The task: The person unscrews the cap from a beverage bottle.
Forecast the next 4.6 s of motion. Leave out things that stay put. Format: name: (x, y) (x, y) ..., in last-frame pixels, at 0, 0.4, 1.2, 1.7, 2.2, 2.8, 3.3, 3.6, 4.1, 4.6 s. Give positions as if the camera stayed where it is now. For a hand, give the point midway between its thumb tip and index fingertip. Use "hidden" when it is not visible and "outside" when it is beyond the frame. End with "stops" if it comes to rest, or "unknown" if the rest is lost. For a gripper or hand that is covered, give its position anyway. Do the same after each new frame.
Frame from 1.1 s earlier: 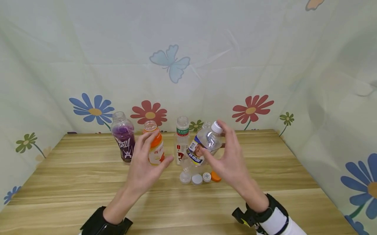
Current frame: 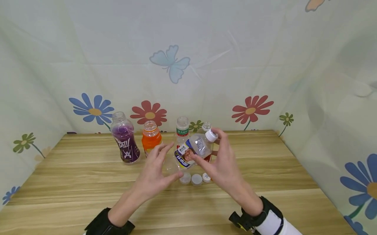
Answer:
clear plastic bottle with blue portrait label: (189, 153) (187, 154) (185, 155) (184, 157) (185, 159) (185, 161) (186, 163) stops
white bottle cap: (211, 135) (211, 139) (210, 142) (209, 146) hidden hidden hidden hidden hidden hidden
left hand: (182, 157) (182, 159) (180, 160) (179, 161) (178, 162) (181, 165) (182, 167) (182, 167) (180, 166) (180, 165)
right hand: (204, 142) (202, 143) (207, 138) (212, 146) (213, 151) (214, 153) (214, 153) (213, 154) stops

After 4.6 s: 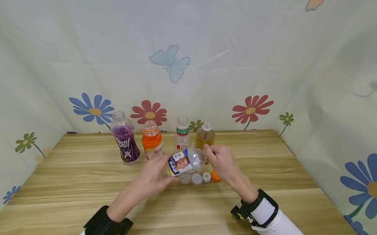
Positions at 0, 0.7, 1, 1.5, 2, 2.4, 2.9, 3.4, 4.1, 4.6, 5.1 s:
right hand: (211, 154) (208, 152) (206, 148) (205, 146) (205, 147) (204, 148) (204, 149) stops

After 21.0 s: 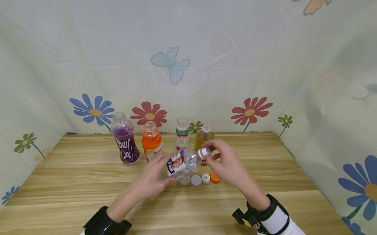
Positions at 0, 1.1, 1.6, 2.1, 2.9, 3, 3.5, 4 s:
white bottle cap: (204, 153) (219, 156) (221, 163) (223, 173) (223, 176) (224, 177) (225, 179) hidden
right hand: (206, 151) (219, 155) (222, 163) (226, 171) (224, 173) (222, 171) (211, 165) (195, 157)

